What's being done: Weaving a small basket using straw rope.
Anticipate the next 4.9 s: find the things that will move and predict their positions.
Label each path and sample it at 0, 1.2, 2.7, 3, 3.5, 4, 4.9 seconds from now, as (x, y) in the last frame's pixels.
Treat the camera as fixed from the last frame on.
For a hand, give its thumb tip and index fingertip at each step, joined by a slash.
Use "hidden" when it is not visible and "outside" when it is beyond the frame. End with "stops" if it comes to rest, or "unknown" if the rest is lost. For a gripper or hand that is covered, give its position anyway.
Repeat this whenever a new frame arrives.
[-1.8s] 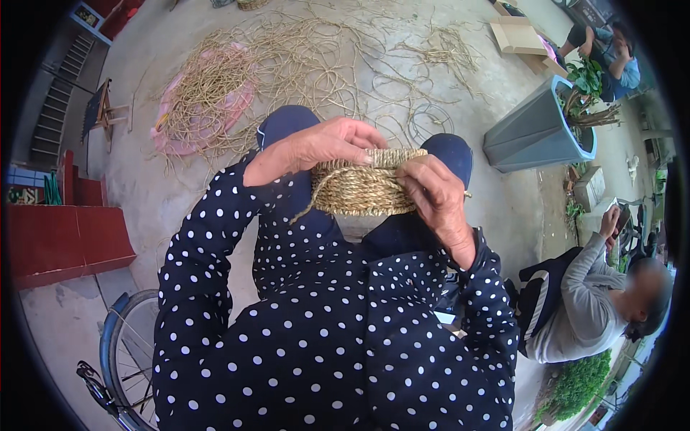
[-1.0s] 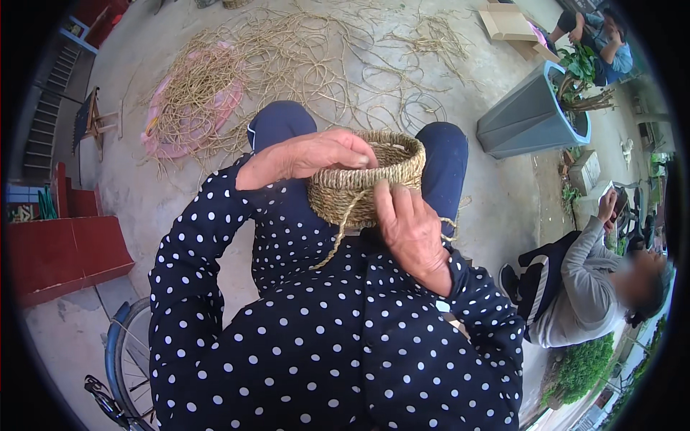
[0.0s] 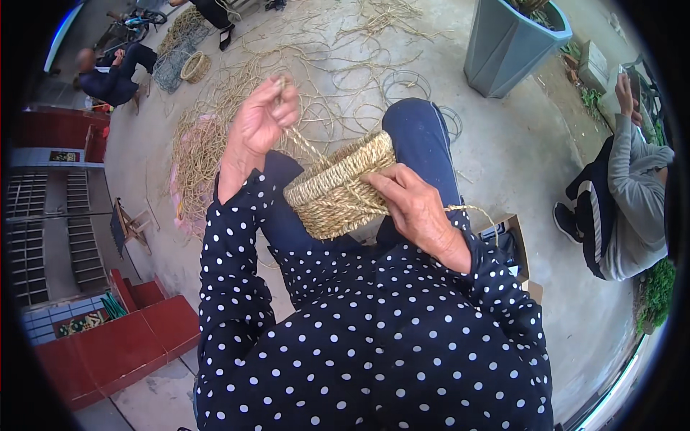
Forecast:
working strand of straw rope: (306, 148) (458, 199) (474, 136) (411, 167) (457, 127) (404, 165) (418, 134)
left hand: (279, 86)/(295, 79) (360, 176)/(374, 160) (310, 155)/(309, 175) (308, 156)/(310, 174) (313, 171)/(321, 169) (323, 197)/(328, 184) (329, 203)/(335, 188)
right hand: (390, 194)/(374, 177) (374, 190)/(370, 175) (527, 122)/(527, 125) (426, 162)/(433, 165) (487, 117)/(493, 128) (369, 225)/(365, 207) (430, 117)/(418, 132)

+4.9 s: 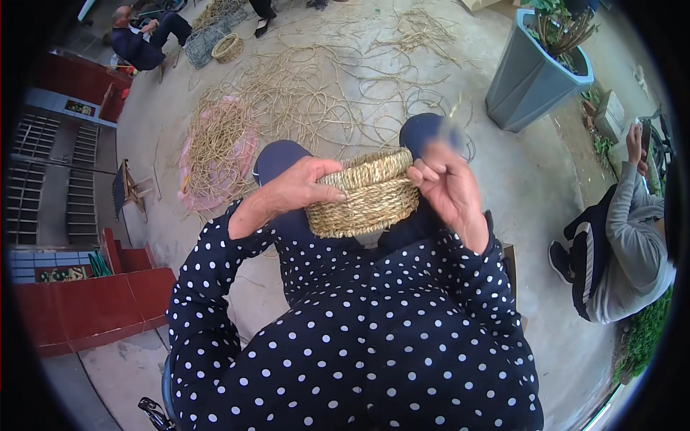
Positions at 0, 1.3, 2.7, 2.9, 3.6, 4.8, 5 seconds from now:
small woven straw basket: (362, 194) (348, 194) (360, 191) (356, 187) (356, 191) stops
working strand of straw rope: (437, 151) (348, 173) (447, 218) (414, 207) (386, 229) (388, 243) (387, 262)
left hand: (344, 199)/(351, 188) (347, 173)/(362, 161) (351, 197)/(358, 195) (340, 145)/(339, 148) (369, 175)/(376, 175) (363, 194)/(375, 193) (361, 174)/(377, 163)
right hand: (449, 137)/(436, 149) (377, 189)/(368, 177) (373, 220)/(370, 198) (384, 247)/(394, 241) (396, 210)/(381, 190) (387, 207)/(387, 191) (407, 181)/(411, 175)

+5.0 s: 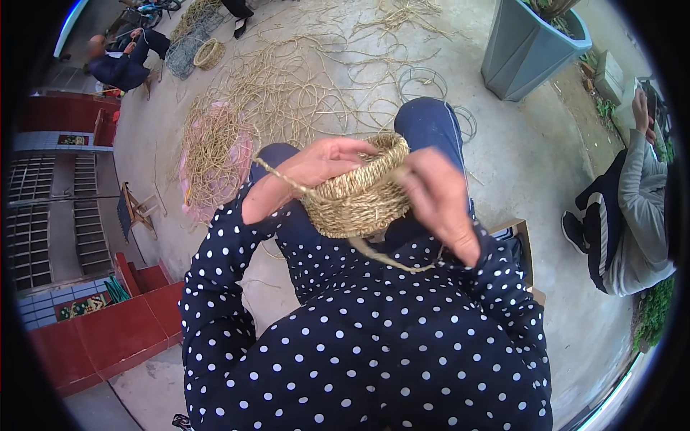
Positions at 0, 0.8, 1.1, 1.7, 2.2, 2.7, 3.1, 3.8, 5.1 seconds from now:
working strand of straw rope: (394, 262) (470, 163) (404, 176) (452, 153) (445, 134) (359, 178) (343, 188) (441, 201) (370, 198)
left hand: (357, 169)/(374, 155) (325, 157)/(322, 177) (320, 158)/(317, 178) (323, 155)/(320, 174) (346, 177)/(340, 175) (341, 171)/(353, 155) (342, 171)/(358, 160) (347, 168)/(360, 171) (320, 131)/(322, 134)
right hand: (407, 172)/(411, 165) (541, 125)/(542, 117) (404, 182)/(412, 171) (485, 130)/(479, 142) (446, 141)/(435, 126) (380, 183)/(372, 170) (383, 203)/(363, 184) (369, 209)/(365, 191) (400, 220)/(386, 200)

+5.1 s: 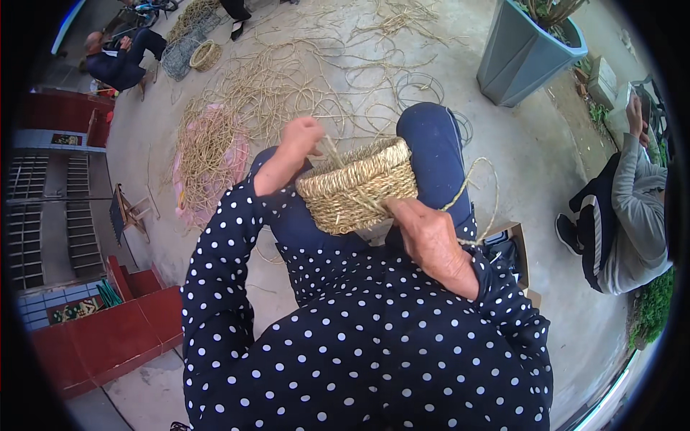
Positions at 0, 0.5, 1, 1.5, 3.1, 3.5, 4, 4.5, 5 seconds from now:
working strand of straw rope: (372, 201) (465, 172) (467, 171) (464, 170) (348, 229) (486, 147) (426, 179) (442, 149) (453, 213)
left hand: (320, 135)/(322, 138) (371, 160)/(378, 161) (354, 177)/(369, 172) (369, 184)/(379, 185) (322, 154)/(313, 178) (328, 157)/(318, 178) (342, 191)/(326, 167) (338, 191)/(324, 174) (373, 168)/(381, 153)
right hand: (403, 223)/(390, 203) (401, 203)/(383, 183) (399, 197)/(386, 185) (396, 194)/(392, 183) (416, 181)/(420, 171) (552, 130)/(551, 146) (438, 185)/(430, 191) (502, 106)/(489, 105) (504, 130)/(492, 122)

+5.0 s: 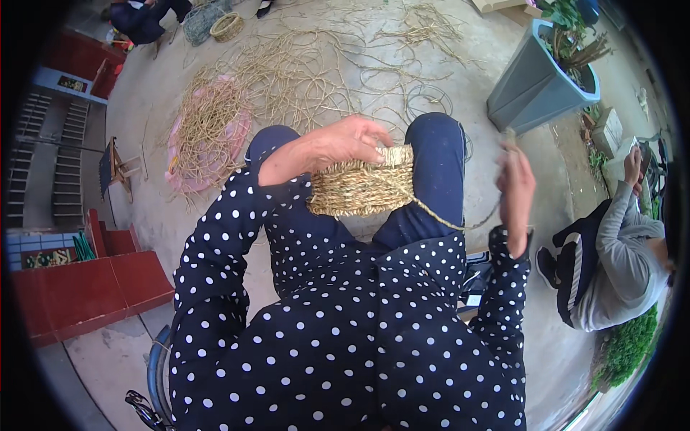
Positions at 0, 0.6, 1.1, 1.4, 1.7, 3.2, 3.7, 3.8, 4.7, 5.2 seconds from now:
small woven straw basket: (362, 181) (364, 181) (360, 180) (364, 178) (357, 178) (368, 181) (369, 179) (369, 181) (379, 179) (370, 181)
working strand of straw rope: (447, 223) (352, 176) (454, 212) (454, 211) (359, 147) (380, 227) (383, 228) (381, 227) (454, 164) (490, 175)
left hand: (383, 162)/(392, 150) (377, 164)/(389, 152) (370, 170)/(382, 175) (374, 175)/(381, 180) (325, 93)/(328, 98) (379, 171)/(389, 175) (370, 178)/(383, 180) (374, 172)/(388, 166) (369, 153)/(366, 153) (362, 157)/(348, 168)
right hand: (511, 155)/(501, 145) (400, 196)/(388, 177) (387, 198)/(383, 175) (387, 204)/(385, 177) (410, 210)/(408, 198) (409, 208)/(401, 185) (408, 210)/(401, 187) (409, 209)/(403, 186) (495, 152)/(491, 145) (578, 142)/(574, 129)

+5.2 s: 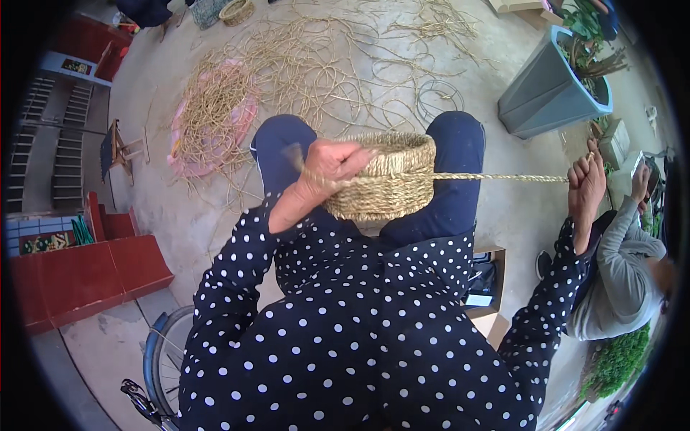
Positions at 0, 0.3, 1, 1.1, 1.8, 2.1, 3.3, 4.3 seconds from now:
small woven straw basket: (379, 177) (379, 175) (374, 172) (373, 172) (374, 171) (373, 172) (370, 173) (364, 178)
working strand of straw rope: (498, 177) (480, 201) (435, 170) (459, 178) (435, 184) (444, 163) (448, 201) (349, 163)
left hand: (372, 152)/(357, 162) (371, 144)/(360, 151) (368, 136)/(351, 149) (365, 133)/(353, 146) (362, 167)/(363, 149) (355, 139)/(355, 145) (363, 156)/(376, 143) (365, 161)/(385, 153)
right hand: (588, 153)/(586, 138) (552, 172)/(543, 150) (455, 176)/(462, 180) (513, 190)/(512, 195) (431, 189)/(439, 201) (458, 167)/(464, 174) (481, 192)/(473, 189) (406, 195)/(388, 174)

